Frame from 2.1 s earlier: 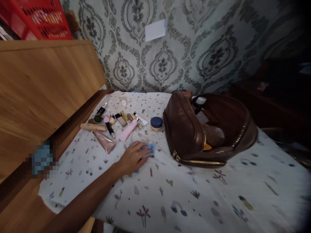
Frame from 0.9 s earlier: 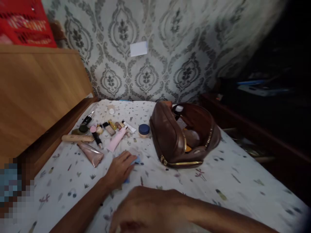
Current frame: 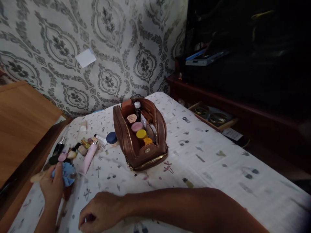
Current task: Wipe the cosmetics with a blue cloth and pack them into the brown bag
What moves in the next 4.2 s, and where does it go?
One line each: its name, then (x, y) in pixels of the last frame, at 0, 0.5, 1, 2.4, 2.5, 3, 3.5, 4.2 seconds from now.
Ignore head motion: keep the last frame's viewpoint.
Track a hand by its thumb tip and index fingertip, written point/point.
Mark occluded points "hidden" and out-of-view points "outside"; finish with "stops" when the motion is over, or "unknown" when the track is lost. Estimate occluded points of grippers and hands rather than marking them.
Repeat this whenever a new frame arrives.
blue cloth: (68, 173) (72, 172) (61, 173) (65, 157) (63, 159) (53, 182) (66, 199) (75, 182)
pink and white floral tube: (63, 155) (63, 155) (63, 155) hidden hidden (74, 160) (94, 177) (91, 165)
left hand: (60, 164)/(61, 169) (67, 163)/(68, 167) (50, 167)/(53, 168) (69, 155)/(63, 154) (65, 156)/(61, 155) (53, 169)/(62, 165) (76, 192)/(84, 178) (78, 173)/(81, 173)
right hand: outside/(80, 231) (81, 232)/(80, 229) (83, 225)/outside (85, 225)/outside (85, 225)/outside (86, 187)/(87, 182) (93, 179)/(92, 173) (96, 181)/(89, 173)

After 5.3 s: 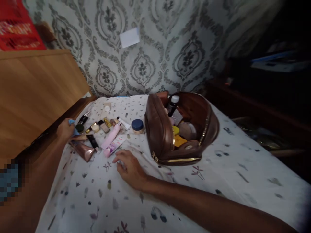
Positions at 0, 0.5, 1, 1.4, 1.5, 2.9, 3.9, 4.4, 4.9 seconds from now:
blue cloth: (72, 123) (83, 123) (85, 122) (87, 121) (88, 118) (100, 140) (108, 164) (105, 146) (131, 157)
foundation bottle with black cap: (103, 126) (103, 126) (103, 126) (103, 126) (103, 126) (104, 128) (121, 148) (125, 155) (125, 155)
pink and white floral tube: (115, 146) (115, 146) (115, 146) (115, 146) (115, 146) (115, 146) (115, 146) (95, 134) (105, 134)
long pink tube with silver cap: (111, 136) (111, 136) (111, 136) (111, 136) (111, 136) (111, 136) (111, 136) (115, 132) (116, 130)
dark bottle with silver pump: (83, 119) (89, 118) (91, 120) (93, 122) (93, 122) (90, 126) stops
left hand: (74, 124)/(74, 122) (85, 118)/(86, 119) unknown
right hand: (120, 165)/(112, 164) (117, 166)/(111, 165) (119, 165)/(112, 166) (119, 165)/(112, 166) (120, 165)/(112, 166) (120, 165)/(111, 163) (118, 157)/(120, 145) (118, 162)/(125, 151) (127, 162)/(132, 155)

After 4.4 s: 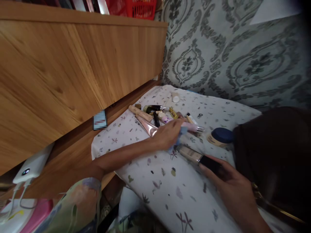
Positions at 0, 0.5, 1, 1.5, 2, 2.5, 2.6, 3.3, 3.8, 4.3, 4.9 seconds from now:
blue cloth: (179, 137) (213, 167) (185, 158) (184, 155) (189, 160) (196, 161) (197, 160) (191, 163) (190, 162) (199, 167) (212, 169)
foundation bottle with black cap: (199, 159) (201, 160) (202, 161) (205, 161) (204, 164) (211, 166) (210, 166) (214, 164) (216, 166) (228, 164) (214, 174)
pink and white floral tube: (166, 118) (173, 123) stops
left hand: (176, 132)/(187, 121) (212, 171)/(215, 158) (200, 154)/(192, 149) (200, 148)/(189, 149) (204, 152)/(192, 151) (210, 153)/(198, 152) (209, 150)/(198, 150) (204, 160)/(199, 153) (208, 163)/(192, 157) (215, 169)/(206, 164) (209, 165)/(225, 159)
right hand: (200, 163)/(203, 155) (202, 168)/(205, 164) (200, 165)/(205, 158) (209, 163)/(209, 158) (205, 168)/(206, 162) (208, 166)/(211, 159) (207, 166)/(214, 159) (210, 168)/(222, 159) (216, 171)/(222, 162) (227, 168)/(225, 165) (224, 170)/(214, 169)

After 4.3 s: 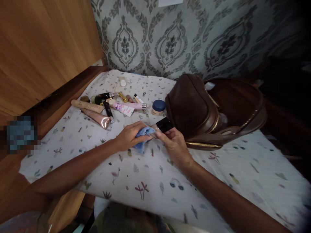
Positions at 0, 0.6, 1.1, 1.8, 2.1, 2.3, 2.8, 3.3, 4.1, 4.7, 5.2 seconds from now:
blue cloth: (142, 138) (148, 137) (155, 147) (139, 130) (142, 131) (142, 132) (141, 131) (144, 144) (137, 131) (137, 146) (142, 144)
foundation bottle with black cap: (160, 127) (154, 139) (161, 125) (152, 137) (154, 135) (158, 132) (152, 136) (154, 135) (153, 139) (155, 135) (161, 129)
left hand: (151, 136)/(147, 134) (146, 134)/(154, 125) (150, 145)/(161, 145) (142, 121)/(141, 115) (143, 134)/(145, 111) (141, 130)/(143, 117) (144, 128)/(145, 118) (152, 141)/(153, 139) (142, 126)/(141, 121) (144, 146)/(143, 142) (150, 133)/(152, 131)
right hand: (156, 131)/(158, 129) (154, 134)/(152, 135) (157, 129)/(157, 131) (155, 135)/(148, 133) (157, 133)/(152, 132) (161, 129)/(159, 126) (155, 134)/(152, 126) (156, 131)/(152, 127) (154, 135)/(151, 125) (157, 132)/(157, 123) (164, 128)/(168, 120)

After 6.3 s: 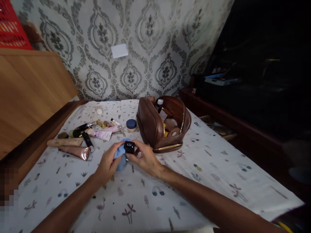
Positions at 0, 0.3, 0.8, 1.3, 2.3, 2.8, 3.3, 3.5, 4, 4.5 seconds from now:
blue cloth: (121, 154) (121, 163) (129, 147) (149, 120) (152, 124) (151, 126) (152, 125) (152, 125) (148, 123) (133, 144)
foundation bottle with black cap: (129, 149) (129, 151) (141, 155) (209, 124) hidden hidden (147, 102) (147, 102) hidden hidden
left hand: (122, 154)/(126, 143) (125, 154)/(128, 149) (127, 147)/(135, 135) (145, 126)/(160, 120) (148, 130)/(161, 120) (148, 130)/(161, 120) (148, 130)/(161, 119) (148, 130)/(160, 120) (146, 131)/(159, 119) (128, 149)/(136, 140)
right hand: (126, 154)/(126, 149) (127, 159)/(122, 146) (140, 167)/(138, 158) (204, 131)/(203, 120) unknown

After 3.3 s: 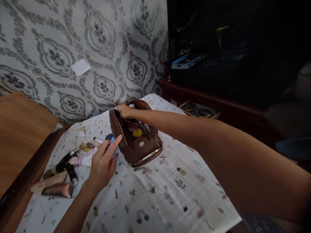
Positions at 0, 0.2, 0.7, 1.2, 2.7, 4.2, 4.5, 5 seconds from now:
blue cloth: (113, 145) (113, 145) (110, 144) (110, 166) (96, 175) (83, 143) (78, 150) (84, 179)
cream tube with white cap: (81, 133) (81, 133) (81, 133) (81, 133) (81, 133) (82, 132) (82, 138) (97, 176)
left hand: (112, 151)/(121, 136) (112, 151)/(121, 136) (111, 153)/(120, 135) (105, 173)/(112, 160) (89, 175)/(96, 165) (82, 134)/(81, 132) (77, 142)/(77, 139) (88, 183)/(90, 169)
right hand: (122, 120)/(119, 115) (122, 117)/(119, 114) (121, 113)/(118, 111) (96, 168)/(109, 169) (102, 181)/(103, 185) (106, 181)/(104, 184) (106, 179)/(104, 183) (101, 184)/(97, 172)

